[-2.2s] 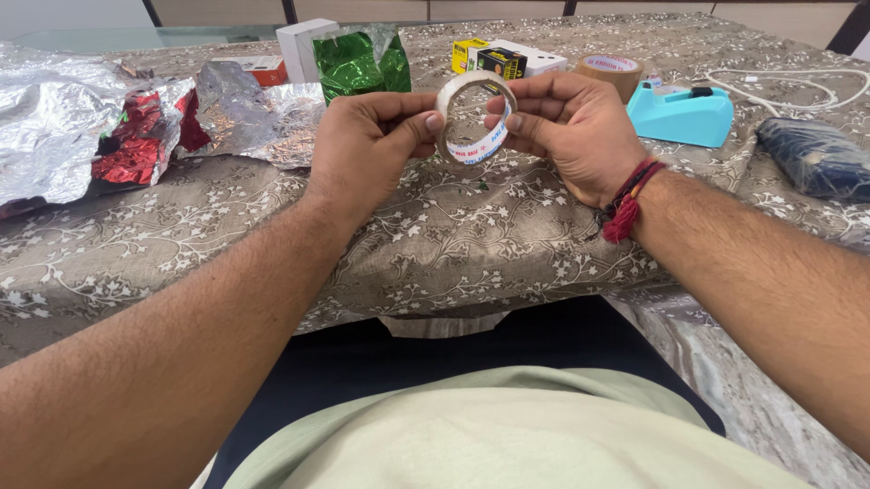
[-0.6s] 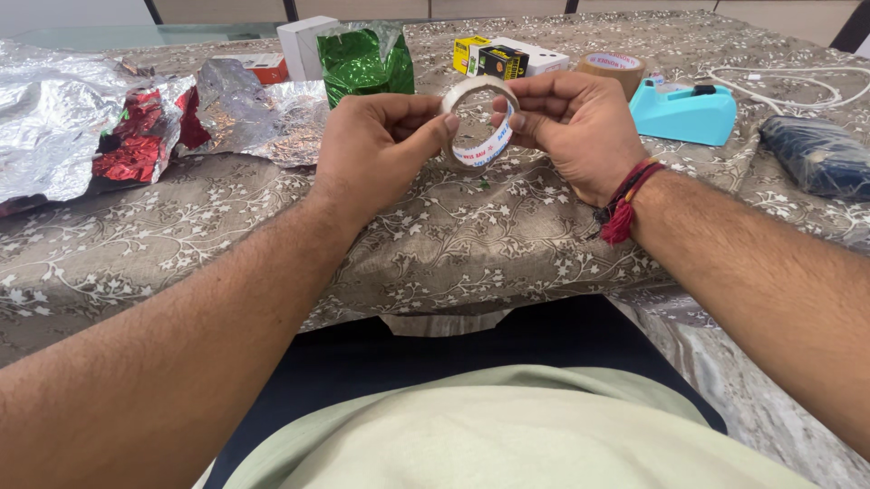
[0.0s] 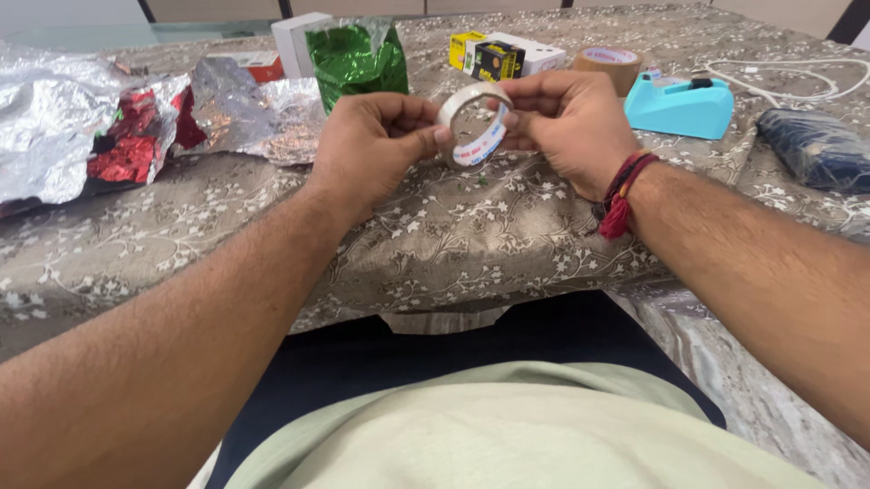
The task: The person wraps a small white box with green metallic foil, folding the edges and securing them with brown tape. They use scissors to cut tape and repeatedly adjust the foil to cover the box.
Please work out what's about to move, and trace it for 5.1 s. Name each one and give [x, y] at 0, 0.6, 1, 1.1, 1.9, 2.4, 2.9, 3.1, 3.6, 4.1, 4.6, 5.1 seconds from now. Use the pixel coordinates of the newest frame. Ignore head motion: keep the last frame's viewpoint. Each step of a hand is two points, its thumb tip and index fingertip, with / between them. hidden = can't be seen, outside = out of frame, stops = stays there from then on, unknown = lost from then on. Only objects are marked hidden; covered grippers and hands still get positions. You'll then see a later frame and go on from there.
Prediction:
narrow whitish tape roll: [474, 125] [444, 114] [441, 117] [441, 117] [440, 118] [440, 117] [440, 116] [437, 117] [444, 118] [449, 109] [450, 128] [461, 124]
small blue-handled scissors: hidden hidden hidden hidden hidden [554, 120] [554, 120] [554, 120] [537, 130] [558, 130] [552, 90] [527, 79]
left hand: [449, 138]/[447, 123] [457, 142]/[451, 138] [461, 151]/[447, 152] [461, 152]/[445, 156] [458, 143]/[445, 154] [459, 147]/[439, 162] [455, 136]/[450, 139] [449, 127]/[448, 126] [446, 130]/[449, 118] [423, 116]/[441, 104] [419, 112]/[441, 84] [453, 129]/[442, 93]
right hand: [501, 117]/[494, 93] [471, 139]/[473, 137] [471, 147]/[476, 143] [470, 150]/[476, 147] [471, 145]/[476, 142] [470, 150]/[478, 152] [482, 133]/[488, 134] [542, 112]/[536, 102] [541, 130]/[555, 117] [561, 135]/[563, 127] [547, 52]/[540, 119] [533, 48]/[521, 104]

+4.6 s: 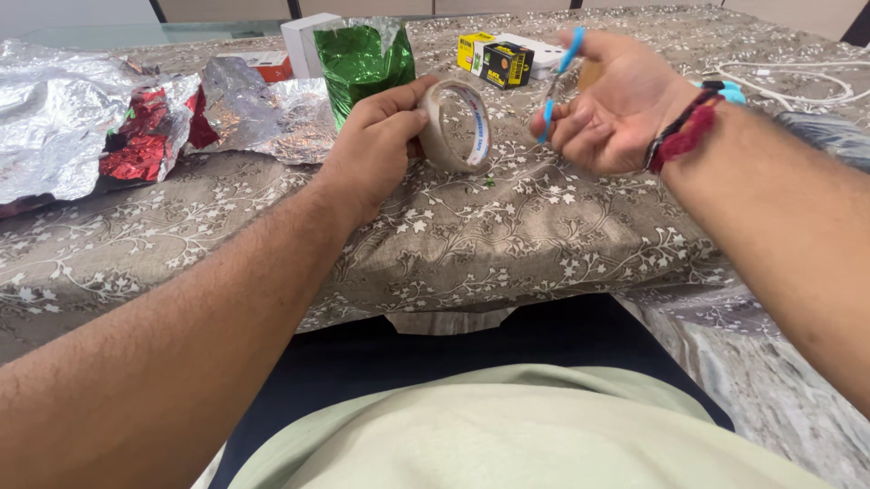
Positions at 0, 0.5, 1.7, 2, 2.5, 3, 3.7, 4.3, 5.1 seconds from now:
narrow whitish tape roll: [455, 125] [466, 121] [456, 122] [455, 111] [477, 111] [484, 112] [494, 114] [494, 114] hidden
small blue-handled scissors: [559, 84] [535, 73] [516, 121] [524, 100] [547, 119] [549, 138] [569, 119] [589, 130] [589, 130]
brown packing tape roll: [618, 63] [618, 63] [618, 63] [618, 63] [618, 63] [618, 63] [618, 63] [618, 63] [477, 84]
left hand: [424, 110]/[446, 81] [458, 126]/[447, 91] [454, 121]/[445, 85] [450, 129]/[454, 71] [457, 147]/[451, 69] [494, 118]/[504, 105] [461, 154]/[488, 80] [469, 153]/[494, 92] [513, 104]/[442, 47]
right hand: [553, 48]/[546, 116] [539, 44]/[527, 100] [535, 94]/[506, 148] [528, 92]/[523, 109] [540, 140]/[555, 118] [556, 148]/[531, 143] [573, 132]/[591, 118] [611, 103]/[603, 87] [521, 102]/[507, 86]

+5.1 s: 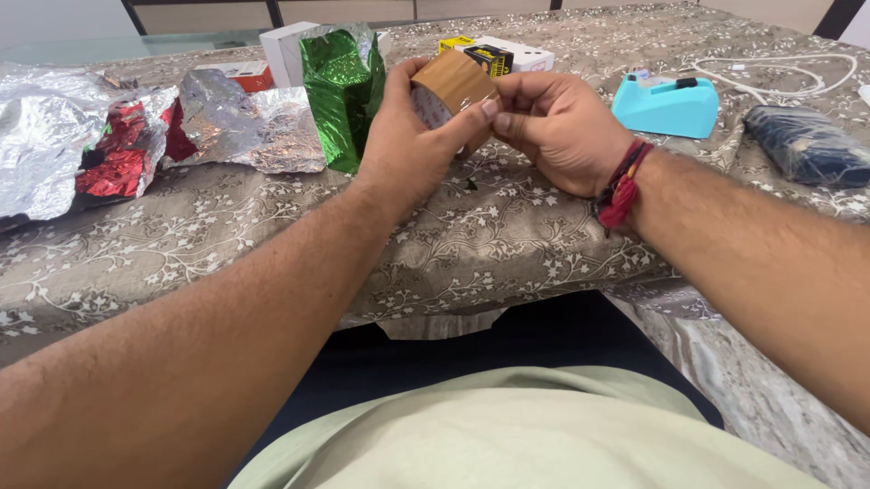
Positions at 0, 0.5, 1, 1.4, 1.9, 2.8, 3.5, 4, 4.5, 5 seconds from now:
small blue-handled scissors: [568, 136] [568, 136] [568, 136] [568, 136] [568, 136] [568, 136] [568, 136] [562, 144] [535, 141] [531, 141]
brown packing tape roll: [454, 95] [463, 92] [471, 97] [470, 99] [464, 111] stops
left hand: [491, 113]/[419, 57] [502, 139]/[423, 41] [501, 153]/[430, 29] [487, 159]/[440, 42] [485, 153]/[450, 45] [483, 150]/[448, 49] [482, 151]/[451, 49] [477, 145]/[441, 52] [469, 136]/[435, 60] [473, 140]/[432, 56]
right hand: [499, 111]/[485, 95] [499, 115]/[486, 115] [507, 115]/[493, 103] [499, 115]/[494, 78] [499, 107]/[489, 83] [489, 107]/[487, 96] [547, 97]/[552, 94] [568, 134]/[575, 142] [496, 113]/[500, 116] [491, 111]/[494, 116]

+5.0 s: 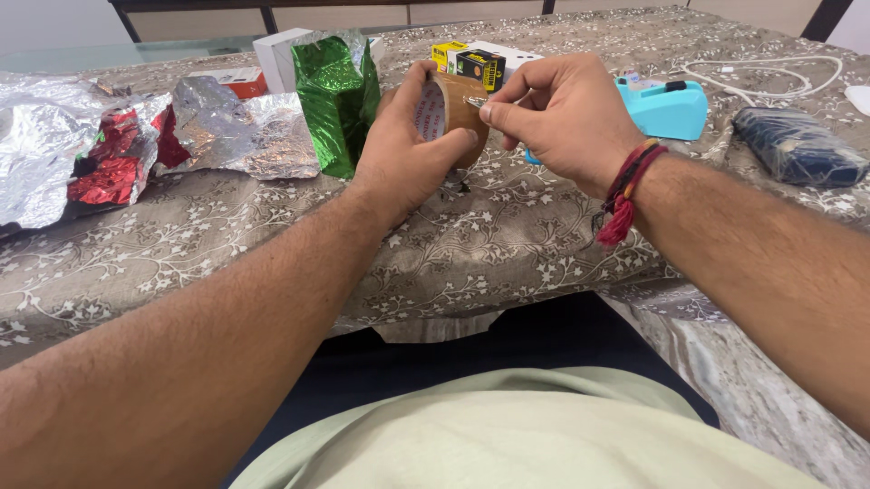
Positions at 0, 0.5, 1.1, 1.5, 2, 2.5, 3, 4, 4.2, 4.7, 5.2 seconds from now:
small blue-handled scissors: [525, 143] hidden hidden hidden hidden hidden hidden [585, 147] [585, 147] [592, 155] [588, 165]
left hand: [467, 142]/[426, 59] [466, 141]/[429, 57] [470, 145]/[430, 56] [477, 150]/[432, 57] [475, 149]/[438, 58] [467, 147]/[437, 56] [473, 155]/[442, 60] [474, 165]/[458, 61] [482, 149]/[454, 68] [477, 124]/[463, 87] [465, 123]/[451, 110]
right hand: [484, 113]/[488, 119] [536, 132]/[540, 125] [475, 104]/[481, 96] [481, 107]/[488, 94] [485, 100]/[492, 93] [491, 71]/[487, 73] [476, 94]/[482, 98] [478, 44]/[478, 48] [486, 51]/[485, 53] [581, 138]/[584, 133] [602, 171]/[602, 147]

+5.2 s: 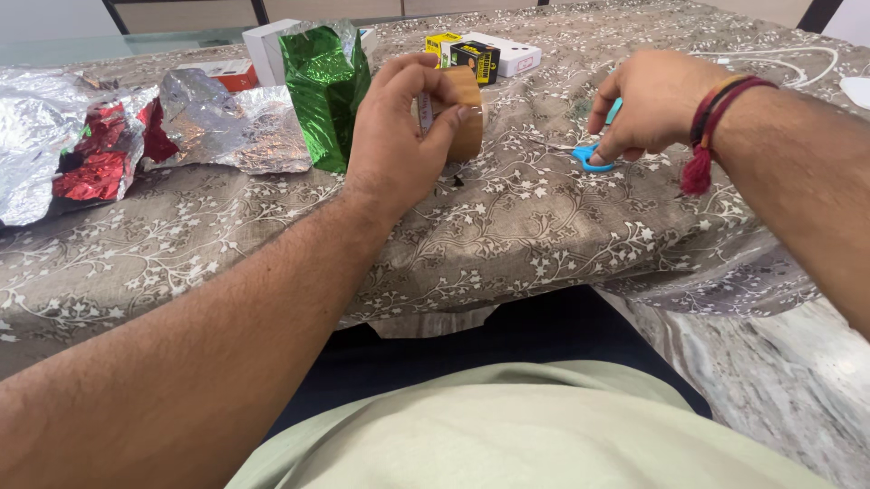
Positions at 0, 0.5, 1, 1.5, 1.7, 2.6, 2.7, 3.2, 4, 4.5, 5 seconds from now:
small blue-handled scissors: [586, 156] [553, 103] [532, 43] [520, 56] [520, 54] [513, 45] [510, 48] [521, 155] [505, 138] [513, 134] [523, 142]
brown packing tape roll: [453, 114] [452, 109] [475, 89] [467, 90] [469, 91] [472, 90] [477, 106] [495, 106] stops
left hand: [461, 114]/[446, 99] [437, 106]/[432, 97] [454, 117]/[452, 108] [445, 110]/[413, 92] [442, 118]/[414, 93] [431, 111]/[437, 83] [435, 119]/[447, 85] [442, 112]/[442, 83] [441, 121]/[444, 89] [454, 140]/[461, 78] [451, 134]/[458, 82]
right hand: [600, 162]/[600, 139] [549, 99]/[543, 103] [512, 42]/[509, 52] [505, 51]/[505, 54] [504, 56]/[521, 52] [488, 46]/[511, 46] [487, 49]/[507, 49] [517, 125]/[532, 168] [505, 124]/[518, 152] [513, 118]/[526, 148] [522, 132]/[536, 148]

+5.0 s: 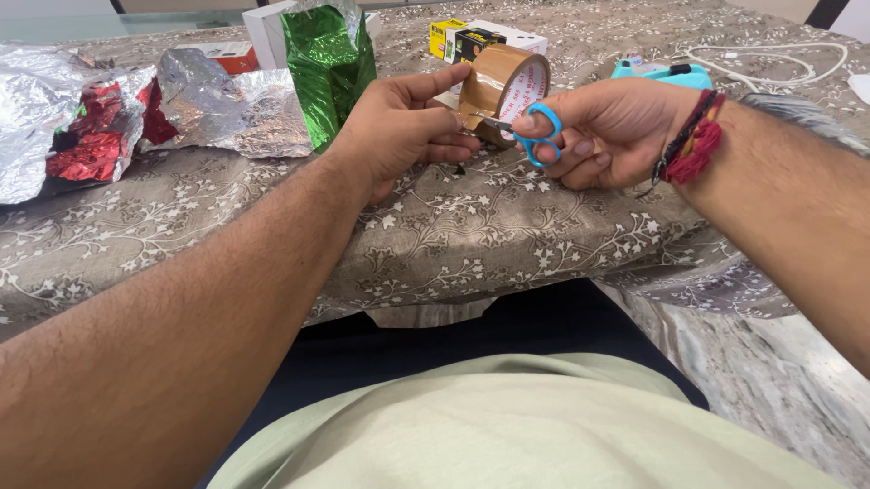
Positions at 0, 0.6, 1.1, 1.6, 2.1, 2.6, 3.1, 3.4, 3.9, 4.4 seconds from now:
small blue-handled scissors: [529, 133] [523, 122] [551, 121] [622, 128] hidden hidden hidden [611, 126] stops
brown packing tape roll: [506, 94] [508, 94] [508, 95] [506, 94] [506, 93] [559, 63] [553, 59] stops
cut piece of brown tape: hidden hidden [470, 129] [466, 132] [461, 121] [460, 113] [463, 111] [440, 87] [442, 92] [466, 73]
left hand: [456, 124]/[464, 72] [462, 118]/[469, 71] [464, 118]/[468, 69] [461, 130]/[463, 71] [462, 136]/[465, 69] [455, 125]/[456, 59] [450, 133]/[449, 64] [431, 109]/[429, 47] [423, 99]/[427, 66] [387, 67]/[374, 58]
right hand: [528, 124]/[541, 140] [518, 117]/[526, 129] [558, 121]/[557, 130] [637, 125]/[639, 125] [520, 135]/[545, 94] [541, 87]/[585, 62] [528, 61]/[557, 49] [455, 91]/[445, 91] [468, 90]/[467, 89] [483, 77]/[482, 77]

